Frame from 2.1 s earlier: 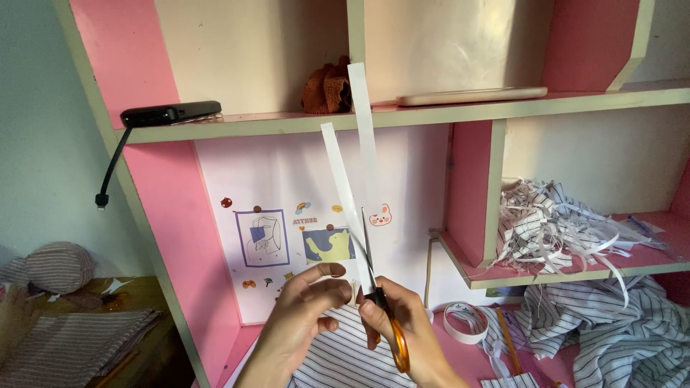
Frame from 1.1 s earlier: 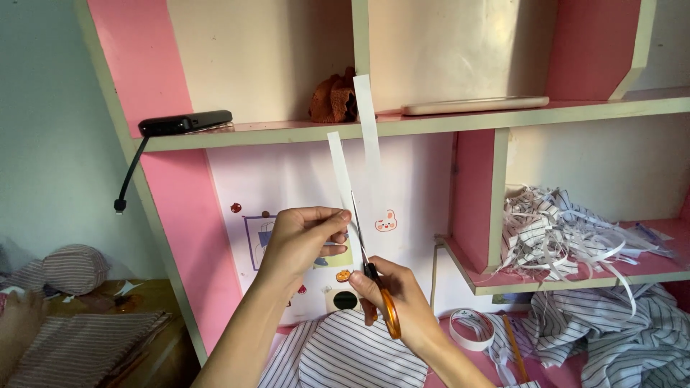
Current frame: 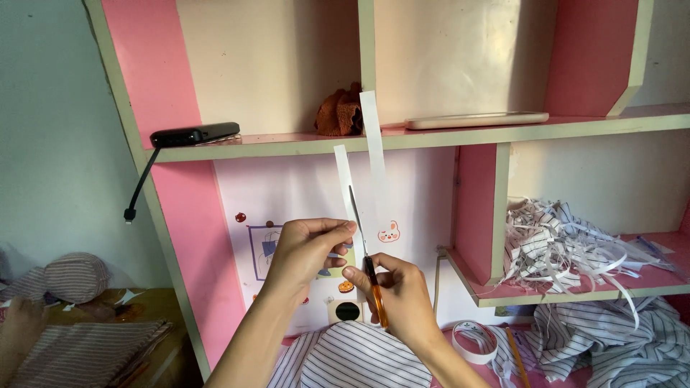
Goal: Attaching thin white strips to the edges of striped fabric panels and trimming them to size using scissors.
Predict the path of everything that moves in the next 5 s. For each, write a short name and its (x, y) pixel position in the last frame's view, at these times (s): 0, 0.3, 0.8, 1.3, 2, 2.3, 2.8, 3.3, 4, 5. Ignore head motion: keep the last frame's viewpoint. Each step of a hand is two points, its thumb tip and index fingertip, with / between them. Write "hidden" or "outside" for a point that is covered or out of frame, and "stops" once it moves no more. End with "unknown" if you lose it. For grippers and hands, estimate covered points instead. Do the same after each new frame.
orange-handled scissors: (368, 264) (369, 264) (370, 263) (391, 297) (400, 305) (398, 321) (407, 303) (398, 300) (400, 300) (395, 312)
white tape strip: (351, 223) (353, 223) (355, 224) (365, 240) (378, 269) (373, 260) (388, 281) (383, 278) (385, 281) (372, 282)
left hand: (355, 227)/(358, 228) (355, 225)/(356, 231) (341, 167)/(340, 170) (350, 188)/(353, 189) (369, 215)/(372, 218) (360, 212)/(363, 215) (376, 230)/(380, 231) (372, 227)/(376, 229) (375, 230)/(379, 234) (362, 238)/(363, 241)
right hand: (343, 270)/(360, 287) (345, 271)/(363, 287) (345, 269)/(361, 285) (364, 300)/(363, 313) (377, 315)/(385, 326) (374, 332)/(378, 335) (373, 307)/(384, 316) (367, 306)/(371, 304) (372, 304)/(378, 311) (361, 326)/(373, 318)

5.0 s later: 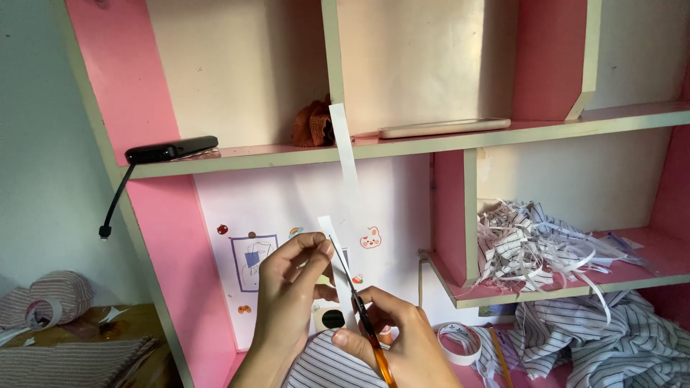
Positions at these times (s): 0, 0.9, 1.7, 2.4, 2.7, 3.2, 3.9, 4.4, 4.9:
orange-handled scissors: (364, 318) (365, 320) (383, 339) (385, 318) (381, 314) (378, 313) (420, 289) (444, 292) (439, 343)
white tape strip: (343, 289) (340, 301) (330, 304) (354, 317) (358, 316) (358, 317) (314, 278) (305, 232) (303, 226)
left hand: (330, 247)/(331, 249) (336, 260)/(329, 277) (329, 260)/(327, 275) (352, 271)/(346, 289) (355, 269)/(352, 288) (354, 270)/(351, 285) (308, 200)/(305, 222) (298, 156)/(278, 199) (389, 263)/(387, 239)
right hand: (330, 333)/(343, 325) (341, 331)/(346, 338) (362, 357)/(366, 355) (345, 328)/(348, 320) (345, 321)/(363, 324) (344, 324)/(365, 322) (393, 291)/(403, 288) (415, 292)/(421, 290) (405, 352)/(435, 340)

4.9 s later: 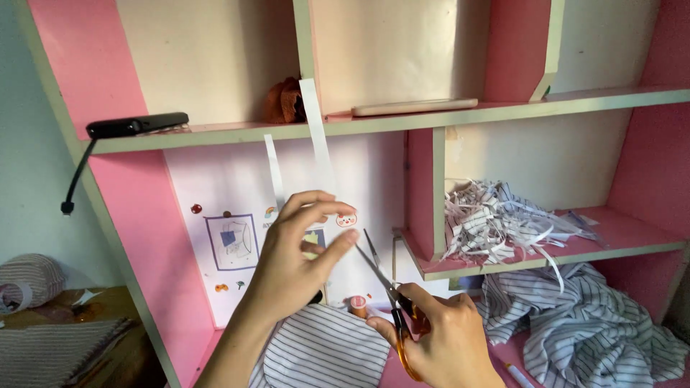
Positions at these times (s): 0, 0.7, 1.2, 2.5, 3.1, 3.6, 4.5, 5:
orange-handled scissors: (397, 307) outside outside stops
thin white tape strip: hidden (450, 331) (402, 338) (415, 377) outside (440, 378) outside outside
left hand: (354, 235)/(354, 213) (406, 327)/(405, 329) outside/(403, 353) outside (401, 384)/outside outside/(415, 369) outside outside
right hand: (371, 320)/(400, 309) outside/(529, 371) outside outside (439, 382)/outside (437, 380)/(433, 379) (509, 321)/(512, 331) outside

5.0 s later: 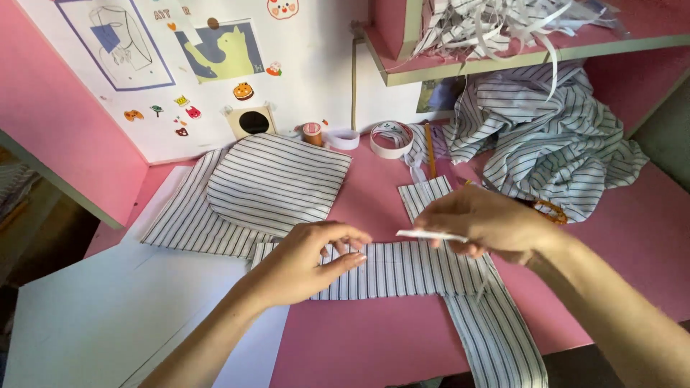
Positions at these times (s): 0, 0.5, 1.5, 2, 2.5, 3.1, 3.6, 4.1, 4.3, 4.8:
thin white tape strip: (453, 238) (415, 256) (416, 229) (422, 235) (447, 240) (380, 263) (377, 279) (373, 289) stops
left hand: (361, 259)/(364, 247) (336, 273)/(341, 255) (379, 305)/(398, 287) (358, 307)/(381, 290) (369, 245)/(378, 215) (319, 271)/(318, 279) (315, 288)/(309, 299) (306, 291)/(296, 300) stops
right hand: (430, 220)/(425, 241) (383, 246)/(376, 254) (413, 289)/(391, 213) (427, 298)/(389, 211) (424, 233)/(413, 235) (434, 271)/(426, 269) (435, 270)/(429, 275) (432, 283)/(432, 286) (434, 288)/(437, 292) (430, 287)/(430, 290)

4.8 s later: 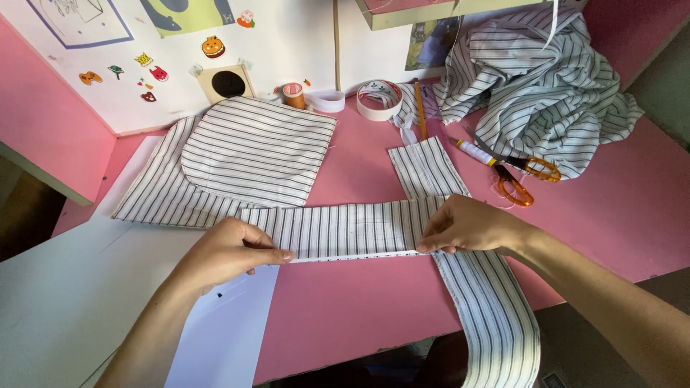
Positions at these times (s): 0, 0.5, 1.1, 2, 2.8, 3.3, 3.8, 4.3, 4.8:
thin white tape strip: (358, 255) (360, 258) (357, 258) (359, 256) (353, 258) (357, 258) (416, 286) (428, 291) (437, 295)
left hand: (291, 257)/(279, 265) (289, 263)/(278, 267) (285, 265)/(276, 267) (288, 261)/(275, 265) (285, 261)/(276, 263) (283, 260)/(280, 268) outside outside outside
right hand: (421, 249)/(421, 252) (435, 250)/(418, 251) (427, 253)/(419, 253) (426, 250)/(430, 244) (392, 248)/(398, 251) (408, 233)/(405, 247) (395, 239)/(389, 248) (398, 243)/(389, 248) (410, 252)/(388, 246)

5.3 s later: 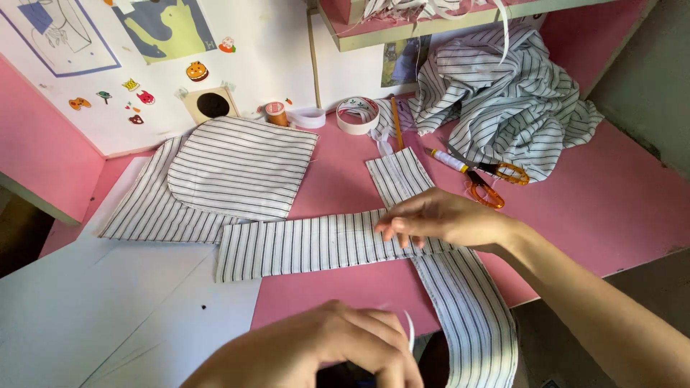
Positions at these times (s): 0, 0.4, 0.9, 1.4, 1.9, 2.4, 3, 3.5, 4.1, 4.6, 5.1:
thin white tape strip: (409, 327) (313, 286) (320, 240) (318, 277) (361, 276) (368, 178) (369, 240) (392, 255) (397, 255) (394, 258) (390, 257)
left hand: outside (240, 361)/(244, 324) (222, 271)/(261, 236) (252, 191)/(266, 245) (308, 175)/(327, 218) (366, 200)/(373, 186) (352, 248)/(356, 246) (381, 261)/(375, 264) (392, 255)/(383, 260) (386, 260)/(382, 261) (399, 252)/(393, 255)
right hand: (397, 229)/(377, 234) (369, 255)/(350, 239) (388, 279)/(381, 270) (408, 199)/(391, 183) (343, 229)/(344, 228) (371, 177)/(372, 171) (384, 235)/(380, 227) (409, 244)/(406, 254) (410, 253)/(406, 248) (408, 245)/(406, 246) (406, 242)/(406, 246)

